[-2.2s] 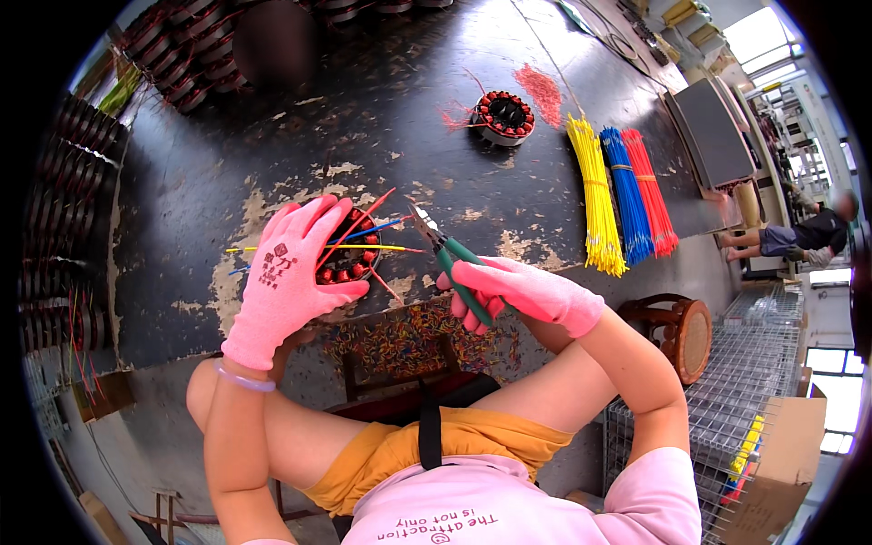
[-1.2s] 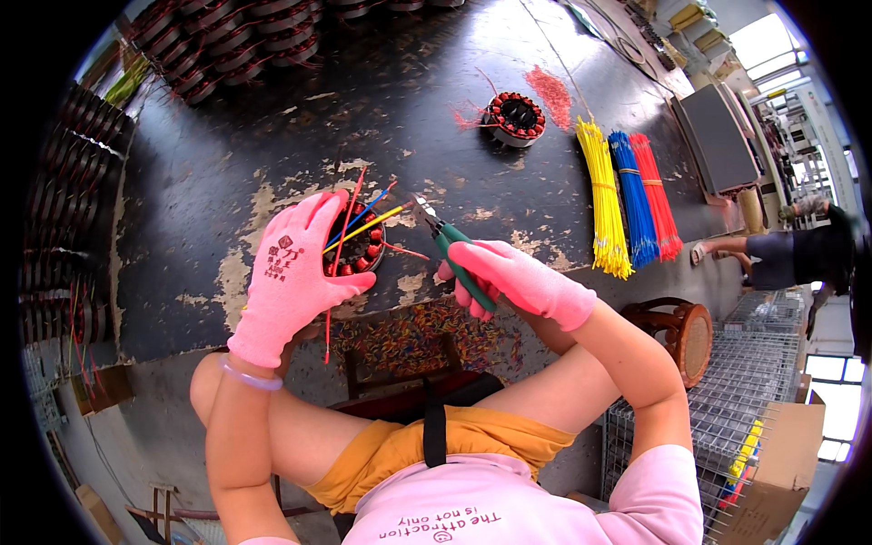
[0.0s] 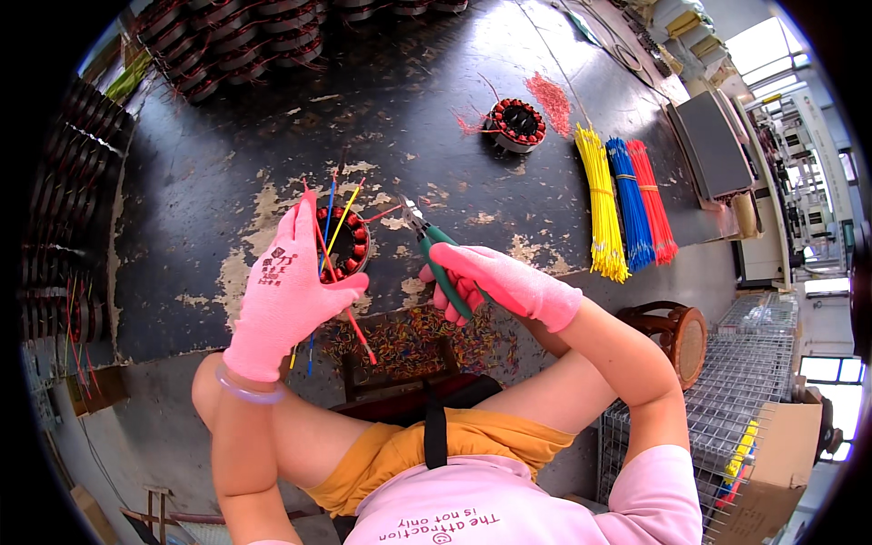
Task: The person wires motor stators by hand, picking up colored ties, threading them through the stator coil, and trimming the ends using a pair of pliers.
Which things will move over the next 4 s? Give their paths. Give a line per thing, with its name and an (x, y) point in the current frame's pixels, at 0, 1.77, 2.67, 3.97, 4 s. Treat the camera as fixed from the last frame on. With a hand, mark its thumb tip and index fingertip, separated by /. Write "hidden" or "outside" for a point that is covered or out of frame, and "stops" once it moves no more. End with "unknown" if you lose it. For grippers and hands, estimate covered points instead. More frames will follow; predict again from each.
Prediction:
motor stator with colored leads: (338, 244) (70, 324) (82, 307) hidden hidden
green-handled pliers: (433, 245) (218, 172) stops
motor stator with red coils: (516, 125) (516, 125) (516, 125) (337, 251) (340, 252)
left hand: (358, 280)/(306, 191) (91, 340)/(48, 305) (92, 324)/(57, 285) (373, 298)/(372, 245) (374, 298)/(375, 245)
right hand: (432, 248)/(427, 280) (402, 225)/(386, 177) (409, 237)/(388, 193) (466, 169)/(467, 122) (477, 157)/(481, 113)

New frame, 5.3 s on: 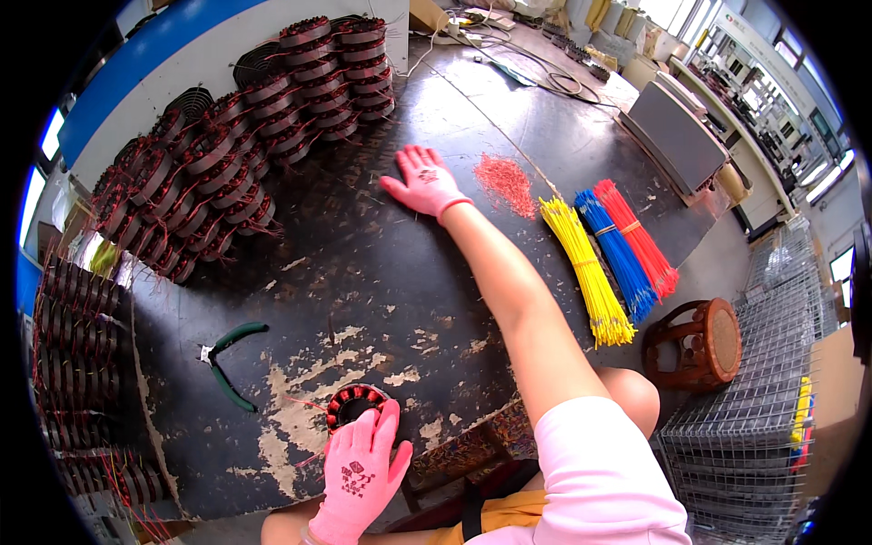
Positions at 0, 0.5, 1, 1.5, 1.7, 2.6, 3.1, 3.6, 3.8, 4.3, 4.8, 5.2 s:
motor stator with red coils: (357, 413) (358, 407) (364, 407) (381, 405) (401, 409) (405, 436) (407, 453) stops
yellow wire: hidden hidden hidden hidden hidden (406, 383) (362, 431) stops
left hand: (405, 447)/(394, 405) (403, 438)/(392, 396) (398, 425)/(385, 384) (384, 436)/(401, 401) (401, 441)/(414, 403) (439, 462)/(449, 442) (396, 405)/(396, 390) (408, 406)/(406, 390) (415, 406)/(415, 389) (396, 406)/(406, 378) (405, 401)/(398, 378) (408, 407)/(401, 387)
right hand: (382, 182)/(402, 149) (451, 254)/(447, 209) (470, 258)/(467, 212) (581, 279)/(593, 272) (606, 304)/(613, 304) (550, 428)/(544, 414) (441, 420)/(446, 412) (428, 407)/(420, 395) (434, 399)/(432, 390) (446, 436)/(444, 415) (424, 404)/(417, 404) (434, 405)/(427, 398)

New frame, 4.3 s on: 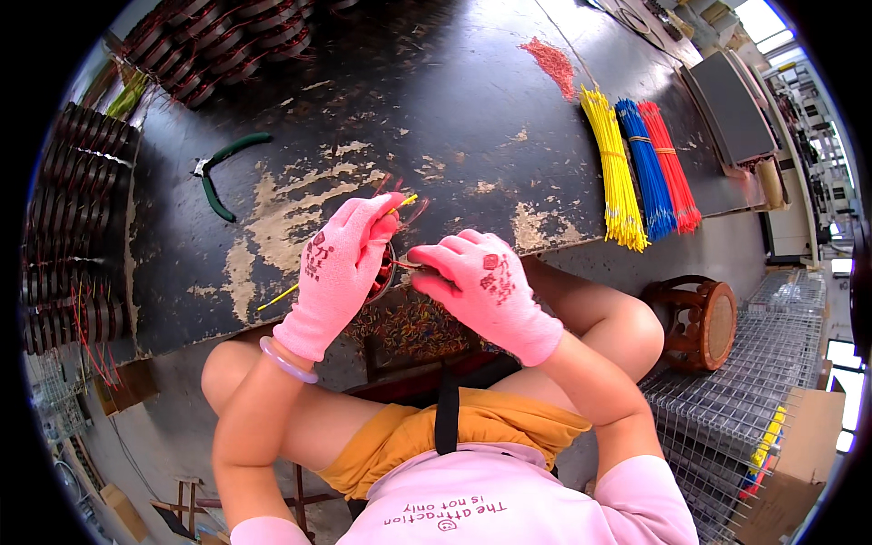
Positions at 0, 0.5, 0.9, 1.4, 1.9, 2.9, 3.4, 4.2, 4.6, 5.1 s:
left hand: (377, 228)/(396, 199) (388, 226)/(387, 199) (390, 234)/(388, 209) (397, 247)/(399, 232) (410, 248)/(405, 239) (405, 250)/(404, 241) (403, 253)/(404, 242) stops
right hand: (423, 280)/(427, 256) (408, 237)/(400, 240) (418, 239)/(413, 233) (429, 232)/(424, 225) (425, 224)/(426, 216) (423, 234)/(429, 231) (432, 241)/(430, 235) (426, 249)/(422, 257) (432, 249)/(434, 245) (448, 255)/(464, 250)

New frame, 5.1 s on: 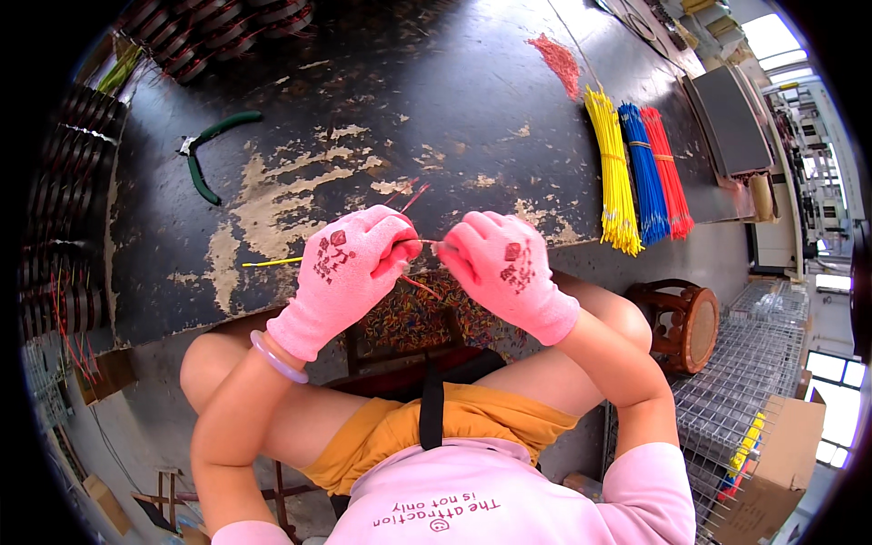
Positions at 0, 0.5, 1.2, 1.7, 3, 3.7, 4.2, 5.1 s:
yellow wire: (338, 252) (320, 255) (331, 252) stops
blue wire: hidden hidden hidden hidden hidden (686, 178) (330, 237) (326, 253)
left hand: (402, 249)/(405, 239) (361, 233)/(376, 209) (359, 229)/(368, 201) (362, 230)/(370, 200) unknown
right hand: (443, 250)/(460, 246) (411, 243)/(419, 239) (638, 209)/(652, 216) (659, 223)/(660, 225) (663, 222)/(664, 223) (687, 257)/(689, 257) (408, 223)/(406, 220) (428, 228)/(422, 220)

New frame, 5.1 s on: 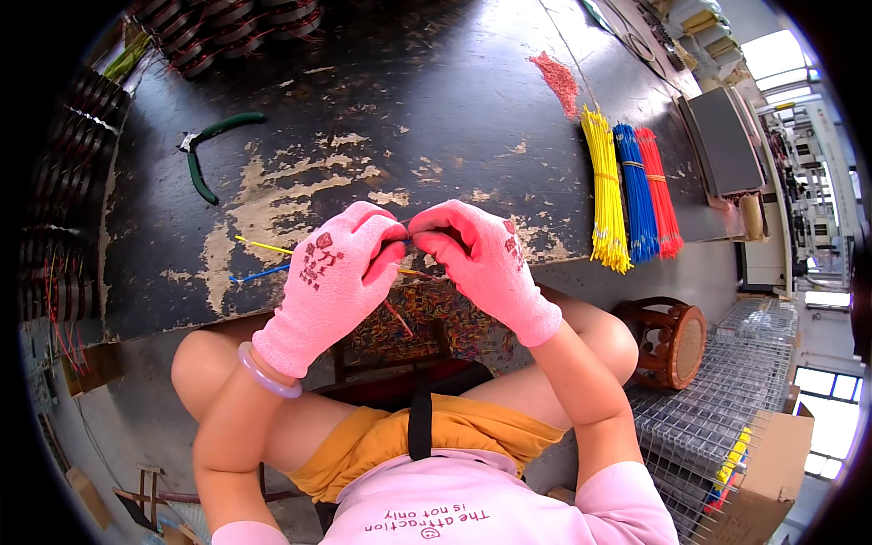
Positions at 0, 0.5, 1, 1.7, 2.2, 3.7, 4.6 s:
blue wire: (322, 259) (323, 262) (324, 261) (327, 258) (327, 258) (331, 266) (358, 267)
left hand: (398, 253)/(396, 238) (396, 254)/(397, 238) (395, 255)/(400, 241) (394, 256)/(401, 238) (397, 254)/(400, 239) (400, 261)/(403, 248) (357, 236)/(373, 209)
right hand: (423, 239)/(417, 231) (423, 245)/(427, 214) (427, 256)/(423, 253) (420, 259)/(422, 231) (430, 260)/(430, 242) (427, 254)/(427, 252) (410, 251)/(416, 248)

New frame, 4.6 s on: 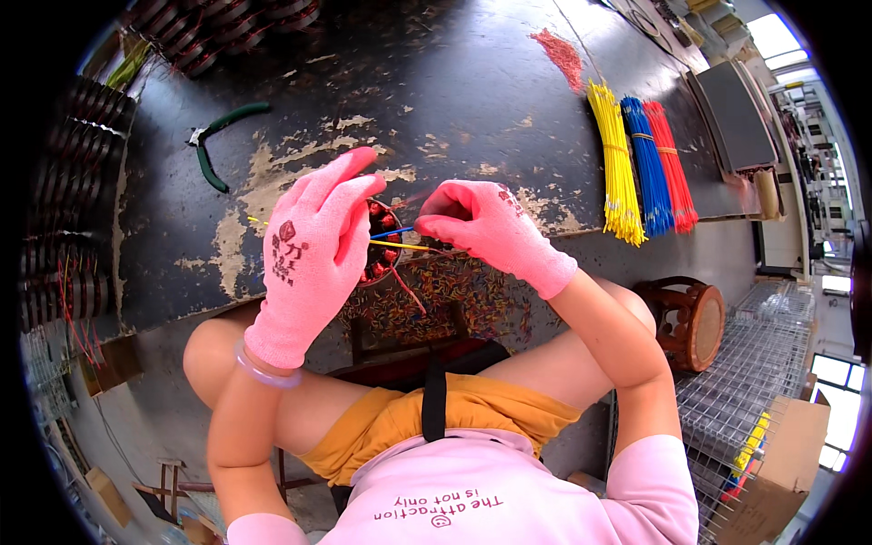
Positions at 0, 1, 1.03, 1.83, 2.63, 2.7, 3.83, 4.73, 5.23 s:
motor stator with red coils: (372, 243) (355, 240) (355, 240) (353, 243) (379, 246) (379, 246) hidden hidden hidden
blue wire: (365, 238) (389, 236) stops
red wire: hidden hidden hidden hidden (315, 209) (317, 219) (333, 238) stops
left hand: (365, 211)/(379, 184) (365, 211)/(381, 181) (366, 211)/(382, 181) (368, 211)/(383, 182) (385, 208)/(406, 180) (375, 204)/(385, 176) (412, 226)/(406, 213) (410, 230)/(407, 221) (413, 233)/(413, 225)
right hand: (420, 225)/(426, 223) (665, 216)/(672, 225) (665, 215)/(670, 222) (679, 214)/(682, 218) (500, 199)/(493, 189) (458, 205)/(457, 197) (425, 206)/(424, 200) (433, 225)/(433, 211) (432, 233)/(430, 216)

